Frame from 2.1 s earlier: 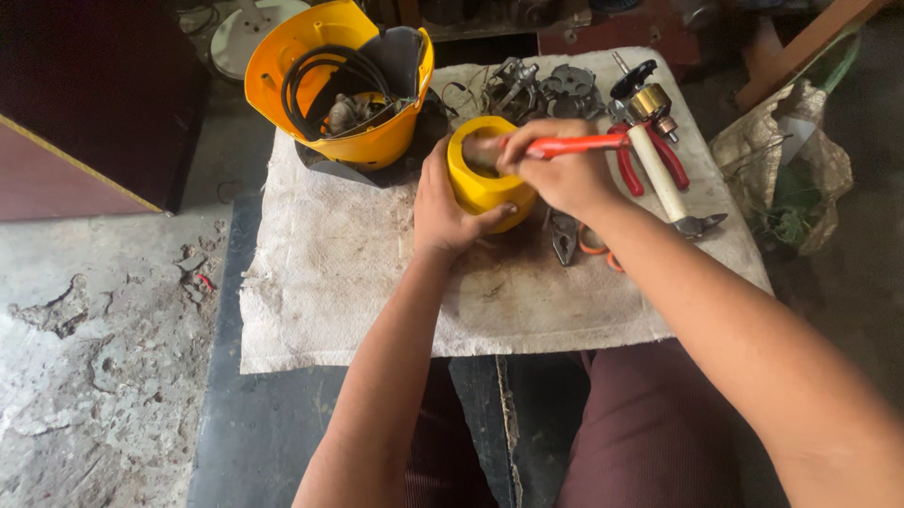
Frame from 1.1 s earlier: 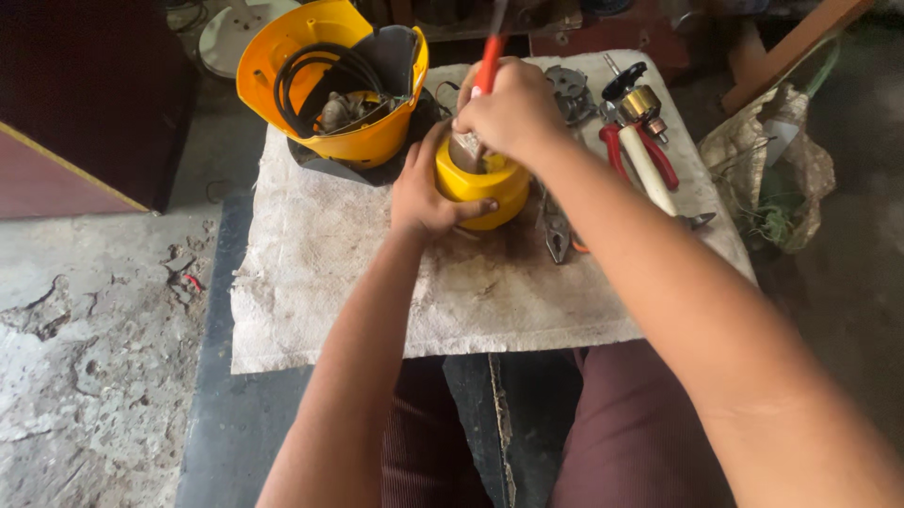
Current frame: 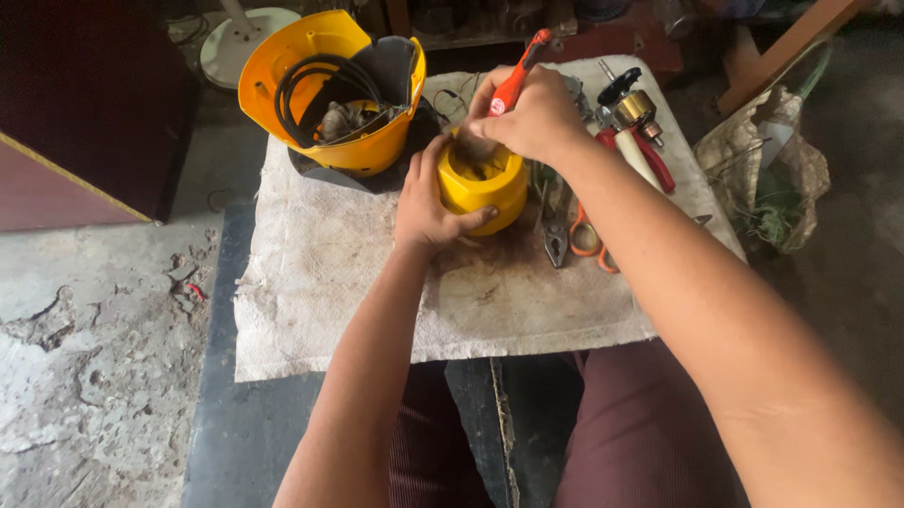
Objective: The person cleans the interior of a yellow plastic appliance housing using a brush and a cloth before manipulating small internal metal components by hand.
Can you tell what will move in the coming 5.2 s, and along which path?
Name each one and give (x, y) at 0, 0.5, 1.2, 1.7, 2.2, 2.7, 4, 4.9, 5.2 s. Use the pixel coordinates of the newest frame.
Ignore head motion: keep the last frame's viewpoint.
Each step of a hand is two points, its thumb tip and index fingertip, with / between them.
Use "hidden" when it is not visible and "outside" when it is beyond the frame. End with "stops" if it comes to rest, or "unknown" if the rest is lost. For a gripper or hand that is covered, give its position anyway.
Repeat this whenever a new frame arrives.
paintbrush with red-orange handle: (504, 96) (465, 109) (470, 95) (546, 87) (470, 121) (488, 92) (644, 93) hidden hidden
left hand: (494, 213)/(446, 134) (496, 216)/(450, 139) (499, 216)/(435, 135) (503, 224)/(442, 139) (505, 221)/(447, 138) (503, 220)/(443, 135) (500, 214)/(444, 138) (496, 201)/(460, 155) (495, 201)/(461, 157)
right hand: (481, 127)/(483, 115) (457, 127)/(449, 119) (443, 65)/(460, 43) (537, 84)/(549, 61) (464, 123)/(469, 109) (501, 100)/(492, 71) (638, 78)/(645, 63) (563, 188)/(573, 162) (559, 188)/(568, 159)

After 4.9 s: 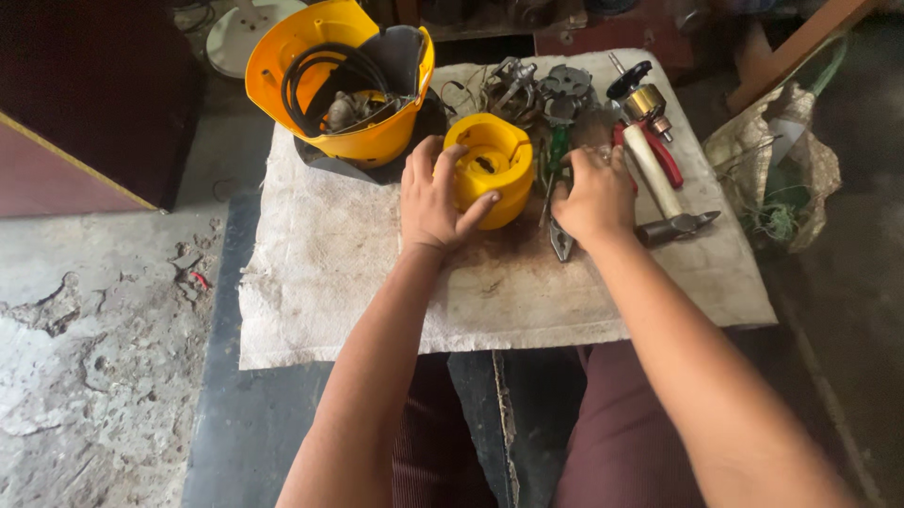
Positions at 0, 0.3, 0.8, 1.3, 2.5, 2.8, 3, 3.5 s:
small yellow plastic housing: (490, 169) (488, 171) (486, 171) (484, 170) (477, 157) (502, 163) (498, 159) (517, 166)
left hand: (495, 194)/(459, 148) (494, 194)/(460, 149) (494, 196)/(460, 141) (494, 199)/(463, 145) (439, 166)/(428, 163) (500, 203)/(471, 159) (494, 202)/(474, 167) (507, 220)/(489, 182)
right hand: (562, 183)/(572, 156) (557, 182)/(567, 153) (599, 187)/(589, 165) (556, 185)/(564, 146) (551, 184)/(554, 155) (567, 185)/(567, 160) (685, 132)/(678, 113) (765, 134)/(757, 123)

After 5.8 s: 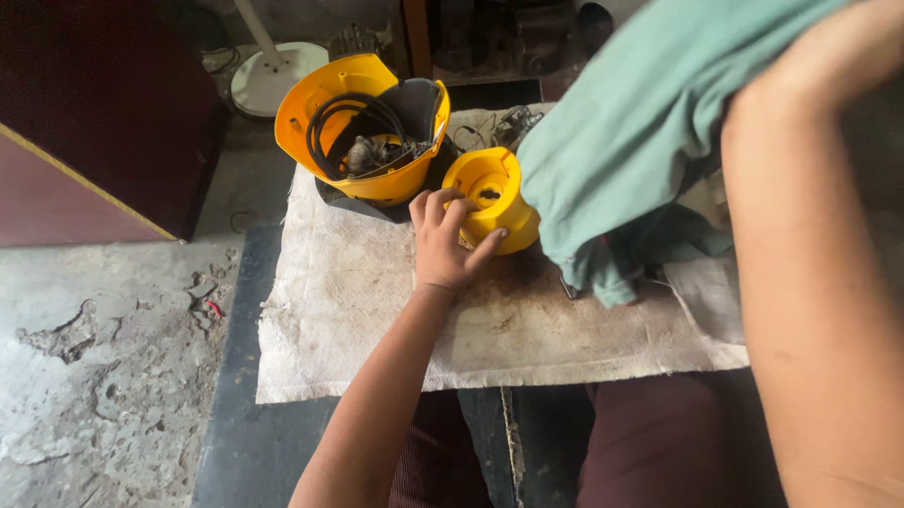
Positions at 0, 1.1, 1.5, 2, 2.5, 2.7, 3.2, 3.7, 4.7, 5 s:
small yellow plastic housing: (492, 199) (497, 196) (496, 200) (494, 215) (491, 214) (490, 217) (493, 219) (497, 211) (496, 211) (495, 226)
green cloth: (643, 134) (701, 220) (697, 222) (682, 210) (676, 210) (675, 212) (678, 211) (683, 199) (682, 202) (676, 218)
left hand: (502, 231)/(472, 207) (501, 228)/(471, 204) (500, 228)/(472, 204) (512, 239)/(481, 217) (512, 244)/(488, 214) (515, 243)/(473, 188) (501, 255)/(479, 155) (513, 246)/(489, 155) (508, 250)/(483, 152) (510, 256)/(483, 160)
right hand: outside (843, 281)/(872, 254) (604, 272)/(602, 246) (549, 211)/(559, 186) (519, 197)/(525, 191) (507, 214)/(510, 207) (507, 192)/(520, 183) (512, 189)/(530, 173) (509, 196)/(528, 171) (513, 205)/(528, 190)

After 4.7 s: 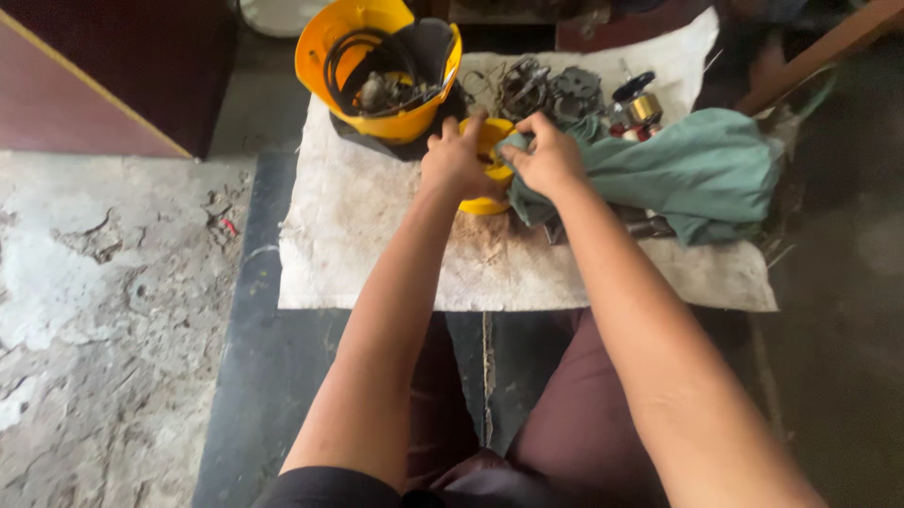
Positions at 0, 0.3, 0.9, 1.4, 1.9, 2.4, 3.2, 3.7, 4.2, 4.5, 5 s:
left hand: (496, 204)/(482, 112) (498, 210)/(481, 120) (501, 210)/(481, 118) (499, 214)/(477, 127) (500, 209)/(484, 120) (502, 206)/(484, 117) (502, 201)/(483, 114) (520, 185)/(484, 112) (494, 204)/(531, 122) (521, 193)/(514, 104) (518, 181)/(513, 115)
right hand: (503, 155)/(522, 134) (505, 164)/(520, 151) (506, 147)/(517, 137) (507, 155)/(517, 151) (508, 171)/(515, 166) (506, 151)/(515, 150) (498, 156)/(509, 156) (556, 137)/(559, 139) (577, 124)/(580, 119) (525, 148)/(535, 139) (513, 128)/(527, 120)

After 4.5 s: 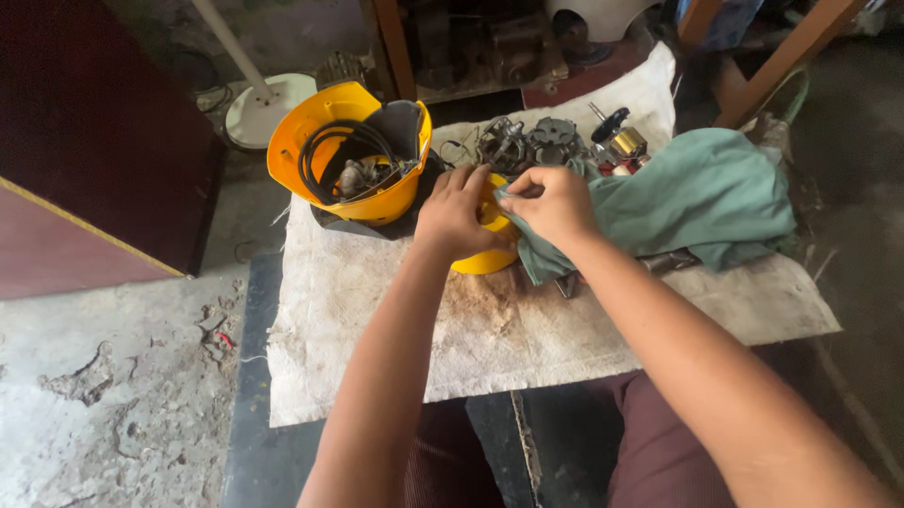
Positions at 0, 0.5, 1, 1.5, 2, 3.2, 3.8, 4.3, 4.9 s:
green cloth: (667, 202) (668, 202) (659, 201) (653, 209) stops
left hand: (510, 245)/(485, 159) (505, 233)/(488, 170) (476, 177)/(476, 170) (476, 181)/(476, 173) (476, 181)/(476, 173) (476, 183)/(478, 175) (476, 184)/(478, 174) (475, 183)/(477, 174) (474, 171)/(469, 178)
right hand: (504, 200)/(513, 190) (490, 183)/(502, 172) (495, 190)/(503, 188) (493, 188)/(503, 186) (494, 187)/(507, 187) (492, 180)/(512, 183) (495, 193)/(514, 195) (490, 184)/(507, 187) (487, 186)/(503, 185)

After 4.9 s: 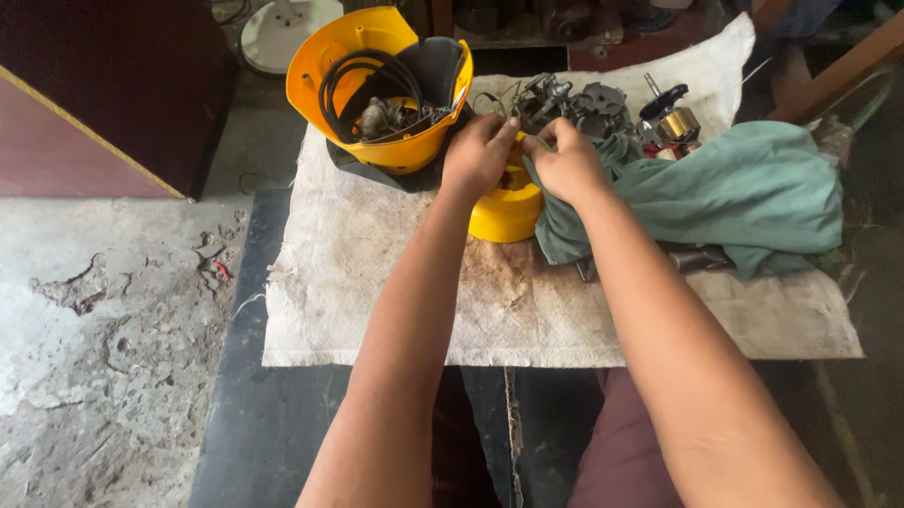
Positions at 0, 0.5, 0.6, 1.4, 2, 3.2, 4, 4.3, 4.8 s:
small yellow plastic housing: (507, 192) (508, 196) (507, 195) (507, 191) (508, 192) (516, 191) (498, 159) (492, 160) (512, 160)
left hand: (516, 122)/(507, 131) (505, 103)/(497, 101) (505, 104)/(493, 99) (520, 111)/(513, 131) (522, 112)/(509, 139) (534, 167)/(517, 166) (475, 157)/(476, 155) (494, 187)/(472, 168) (504, 179)/(503, 161)
right hand: (526, 142)/(543, 144) (504, 142)/(521, 132) (505, 141)/(521, 133) (536, 154)/(540, 154) (541, 140)/(548, 150) (555, 154)/(558, 157) (582, 143)/(580, 144) (578, 143)/(578, 142) (576, 149)/(578, 148)

